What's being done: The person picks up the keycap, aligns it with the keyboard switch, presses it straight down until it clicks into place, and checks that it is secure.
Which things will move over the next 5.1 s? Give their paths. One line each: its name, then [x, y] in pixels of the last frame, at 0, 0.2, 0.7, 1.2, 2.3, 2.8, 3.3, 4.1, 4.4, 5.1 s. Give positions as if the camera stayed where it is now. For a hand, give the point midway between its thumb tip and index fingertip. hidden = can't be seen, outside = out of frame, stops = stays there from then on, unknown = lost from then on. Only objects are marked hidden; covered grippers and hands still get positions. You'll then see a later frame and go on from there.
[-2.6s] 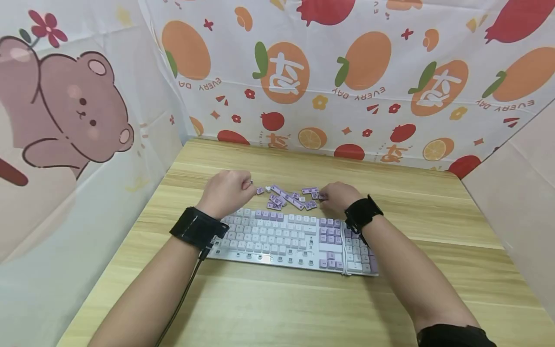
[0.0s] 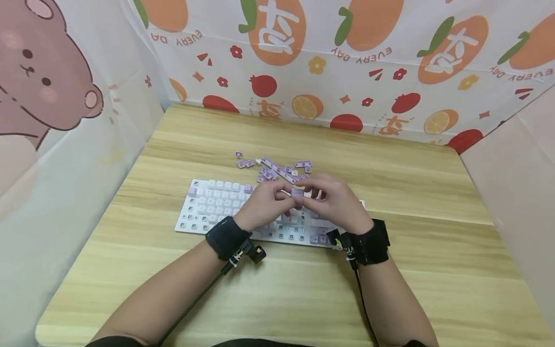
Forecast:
purple Enter keycap: [297, 193] [296, 198] [298, 200] [305, 213] stops
left hand: [285, 199] [284, 201] [286, 206] [280, 203] [287, 219] [288, 217] [287, 219] [286, 222] [285, 223] [275, 238]
right hand: [281, 195] [281, 201] [282, 206] [289, 216] [287, 208] [287, 199] [288, 202] [289, 203] [289, 203] [289, 198]

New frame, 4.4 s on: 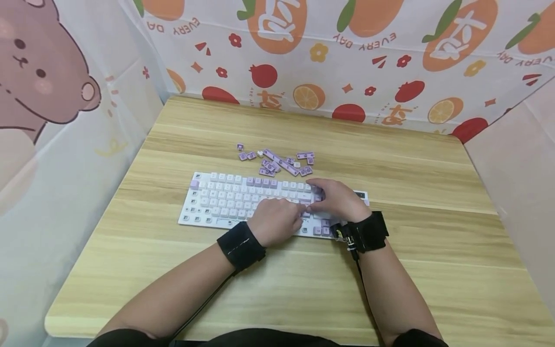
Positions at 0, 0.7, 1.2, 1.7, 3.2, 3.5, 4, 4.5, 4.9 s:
long purple spacebar keycap: [281, 162] [281, 162] [281, 162] [281, 162] [278, 154] [272, 158] [278, 171] [275, 176] [278, 172]
left hand: [287, 216] [278, 231] [276, 227] [276, 230] [270, 216] [261, 186] [265, 176] stops
right hand: [291, 195] [291, 190] [292, 191] [294, 174] [277, 165] [276, 163] [272, 175] [266, 178] [266, 178]

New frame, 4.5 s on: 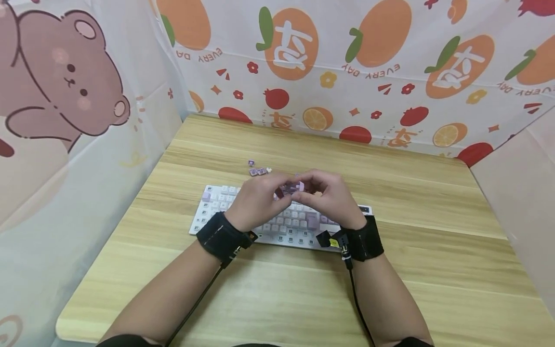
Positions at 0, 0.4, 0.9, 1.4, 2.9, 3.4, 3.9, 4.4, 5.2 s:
long purple spacebar keycap: [285, 189] [289, 185] [289, 184] [280, 197] [246, 232] stops
left hand: [282, 190] [280, 189] [280, 187] [260, 199] [215, 233] [217, 235] [218, 235] [214, 226] [215, 230]
right hand: [278, 190] [278, 190] [280, 188] [274, 201] [244, 239] [243, 239] [244, 240] [247, 239] [246, 246]

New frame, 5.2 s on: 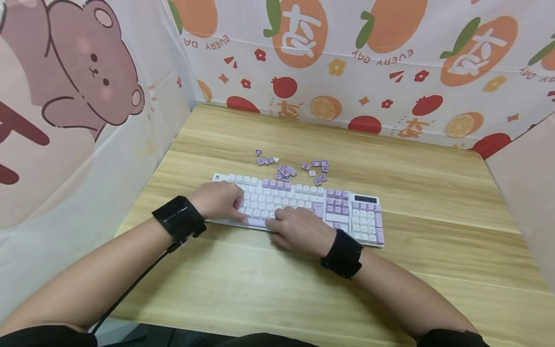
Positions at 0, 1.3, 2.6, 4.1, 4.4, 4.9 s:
small purple keycap: [258, 152] [258, 152] [261, 154] [302, 158] [298, 161] [287, 169]
left hand: [224, 218] [230, 223] [249, 153] [289, 157] [286, 161] [276, 160]
right hand: [253, 234] [253, 241] [247, 232] [248, 234] [248, 234] [274, 192]

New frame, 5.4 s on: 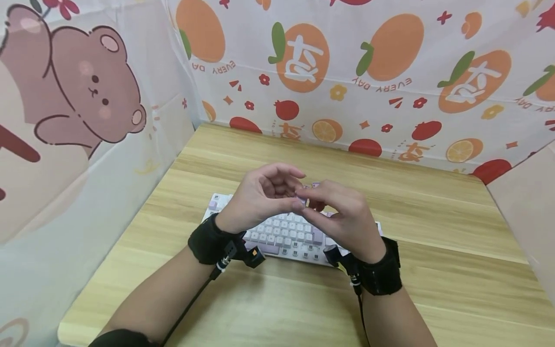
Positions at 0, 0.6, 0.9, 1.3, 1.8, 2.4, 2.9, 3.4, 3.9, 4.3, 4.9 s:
small purple keycap: [302, 200] [283, 187] [238, 178] [212, 193] [214, 194] stops
left hand: [289, 191] [271, 186] [227, 179] [199, 191] [202, 193] [202, 196] [202, 194] stops
right hand: [284, 204] [286, 204] [280, 208] [277, 209] [277, 211] [275, 221] [273, 222] stops

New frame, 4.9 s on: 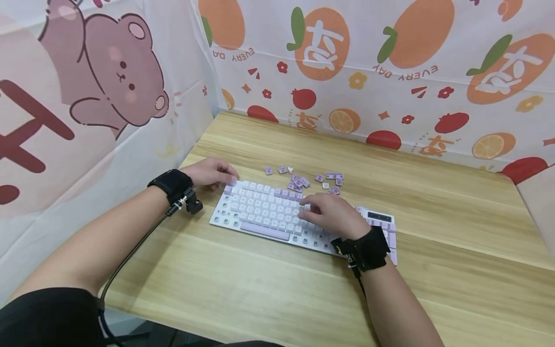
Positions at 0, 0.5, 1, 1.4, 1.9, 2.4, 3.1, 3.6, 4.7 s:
small purple keycap: [269, 171] [269, 171] [269, 171] [274, 171] hidden hidden [310, 174] [321, 180] [308, 185]
left hand: [221, 179] [227, 163] [252, 165] [259, 170] [256, 171] [273, 171] [296, 172] [304, 176] [293, 181]
right hand: [283, 211] [282, 213] [281, 214] [281, 215] [280, 215] [281, 215] [301, 186] [303, 178] [295, 188]

